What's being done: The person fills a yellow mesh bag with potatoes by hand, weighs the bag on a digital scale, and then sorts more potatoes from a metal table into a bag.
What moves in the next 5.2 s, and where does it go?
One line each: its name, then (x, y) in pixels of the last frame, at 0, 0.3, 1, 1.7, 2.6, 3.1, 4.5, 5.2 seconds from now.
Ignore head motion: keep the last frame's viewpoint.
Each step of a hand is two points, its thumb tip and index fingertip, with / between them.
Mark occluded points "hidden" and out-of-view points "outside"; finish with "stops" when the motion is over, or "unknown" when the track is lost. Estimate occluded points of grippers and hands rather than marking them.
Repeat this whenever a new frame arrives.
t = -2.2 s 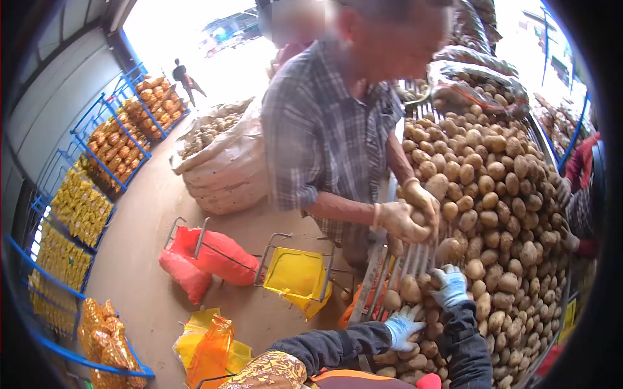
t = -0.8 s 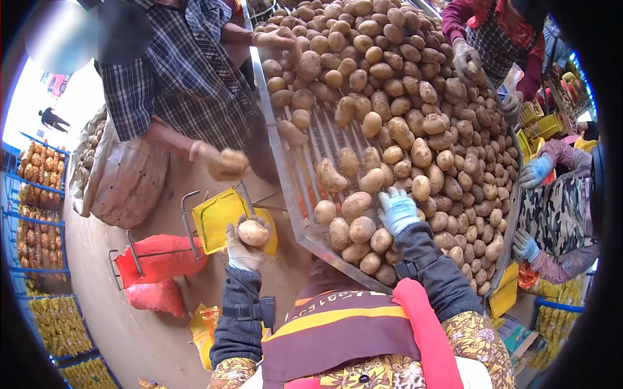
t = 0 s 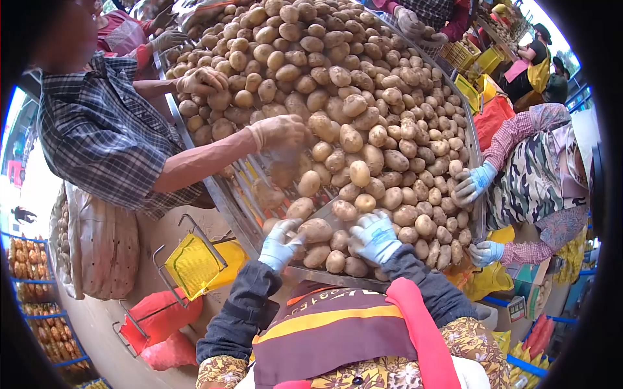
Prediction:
small potato: hidden hidden hidden (315, 206) (232, 323) (220, 338) hidden hidden
left hand: (304, 234)/(302, 226) (330, 238)/(326, 215) (325, 175)/(308, 151) (308, 198)/(308, 192) (218, 309)/(221, 306) (209, 339)/(211, 336) (357, 243)/(370, 216) (384, 244)/(402, 228)
right hand: (352, 242)/(356, 233) (354, 203)/(356, 182) (327, 160)/(326, 138) (335, 189)/(335, 171) (294, 282)/(273, 263) (293, 278)/(271, 264) (392, 233)/(389, 217) (426, 175)/(436, 158)

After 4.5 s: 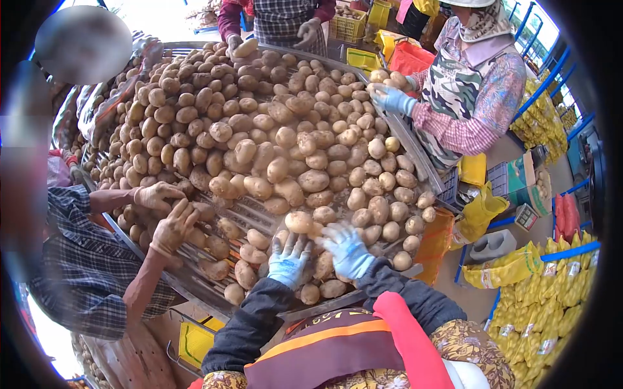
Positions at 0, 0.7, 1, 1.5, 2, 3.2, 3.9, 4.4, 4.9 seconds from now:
brown potato: hidden hidden hidden hidden hidden (259, 318) outside hidden hidden
left hand: (309, 272)/(307, 243) (335, 259)/(345, 236) (336, 247)/(339, 226) (324, 259)/(313, 227) (344, 277)/(347, 249) (248, 299)/(261, 289) outside (222, 333)/(202, 318) (303, 297)/(299, 268)
right hand: (330, 251)/(319, 239) (341, 175)/(343, 153) (323, 142)/(326, 121) (317, 213)/(309, 194) (355, 227)/(359, 219) (252, 316)/(244, 302) (241, 336)/(221, 333) (241, 319)/(225, 309) (355, 270)/(356, 250)

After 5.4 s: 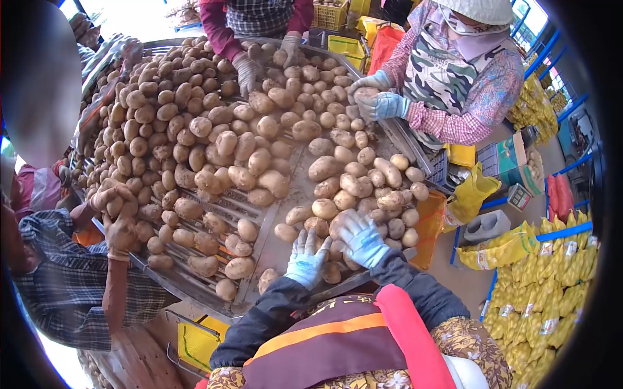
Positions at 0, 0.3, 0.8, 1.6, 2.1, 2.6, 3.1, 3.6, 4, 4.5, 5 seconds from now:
left hand: (322, 265)/(330, 238) (338, 257)/(341, 230) (341, 254)/(346, 229) (353, 238)/(362, 215) (330, 271)/(328, 243) (325, 276)/(324, 237) (335, 275)/(342, 237) (305, 292)/(306, 258) (329, 284)/(330, 255) (336, 278)/(338, 250) (359, 254)/(351, 218)
right hand: (342, 238)/(343, 218) (372, 183)/(378, 168) (387, 210)/(390, 201) (403, 211)/(407, 201) (359, 214)/(360, 209) (367, 218)/(371, 203) (374, 243)/(374, 223) (382, 258)/(383, 244) (375, 215)/(387, 194) (385, 199)/(397, 185) (358, 219)/(354, 219)

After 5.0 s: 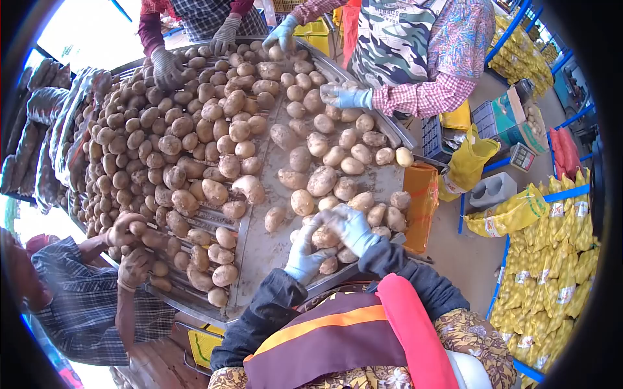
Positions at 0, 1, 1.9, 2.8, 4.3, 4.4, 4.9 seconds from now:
oval dirty potato: (326, 236) (314, 246) (308, 252) (320, 245) hidden hidden hidden
left hand: (332, 251)/(316, 216) (322, 265)/(303, 227) (317, 269)/(299, 234) (293, 283)/(271, 249) (159, 275)/(144, 273) (151, 270)/(139, 269) (190, 274)/(170, 269)
right hand: (321, 218)/(321, 215) (316, 230)/(311, 226) (307, 243)/(304, 232) (346, 241)/(343, 217) (151, 252)/(139, 235) (140, 249)/(134, 231) (174, 265)/(161, 250)

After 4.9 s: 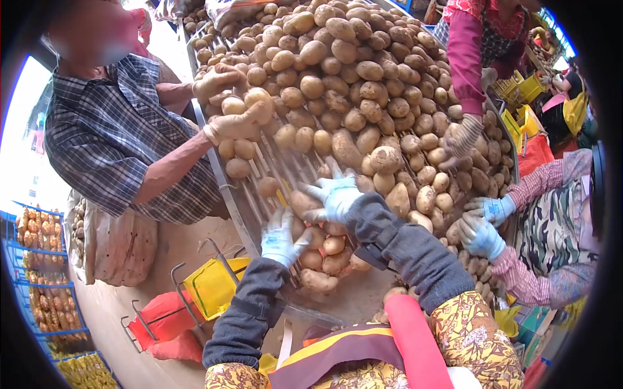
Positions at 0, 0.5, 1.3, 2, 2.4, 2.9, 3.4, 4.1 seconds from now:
large oblong potato: hidden hidden hidden (356, 318) (382, 309) (390, 324) (387, 303) (386, 316)
left hand: (311, 236)/(289, 207) (345, 324)/(358, 299) (348, 321)/(356, 308) (373, 308)/(385, 290) (376, 286)/(389, 281) (382, 299)/(403, 291) (376, 281)/(390, 281) (375, 287)/(394, 290)
right hand: (311, 217)/(305, 186) (395, 309)/(391, 290) (335, 260)/(336, 228) (366, 322)/(367, 311) (396, 294)/(397, 272) (408, 305)/(398, 295) (384, 308)/(392, 282) (401, 307)/(389, 288)

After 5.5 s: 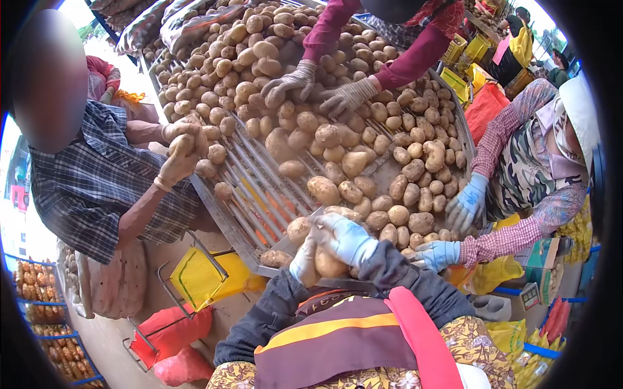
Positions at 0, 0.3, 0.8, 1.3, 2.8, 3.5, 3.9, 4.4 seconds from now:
large oblong potato: (331, 261) (206, 277) hidden hidden hidden hidden hidden hidden
large round potato: (300, 230) (300, 230) (300, 230) (313, 224) (250, 271) hidden hidden hidden
left hand: (310, 229)/(337, 230) (184, 269)/(199, 259) (293, 260)/(275, 232) (316, 232)/(322, 212) (213, 267)/(246, 260) (297, 272)/(286, 240) (352, 270)/(373, 250) (351, 241)/(360, 219)
right hand: (319, 230)/(319, 221) (358, 212)/(360, 202) (322, 270)/(303, 264) (384, 264)/(380, 243) (285, 204)/(281, 206) (372, 271)/(366, 256) (411, 280)/(413, 268) (397, 244)/(408, 224)

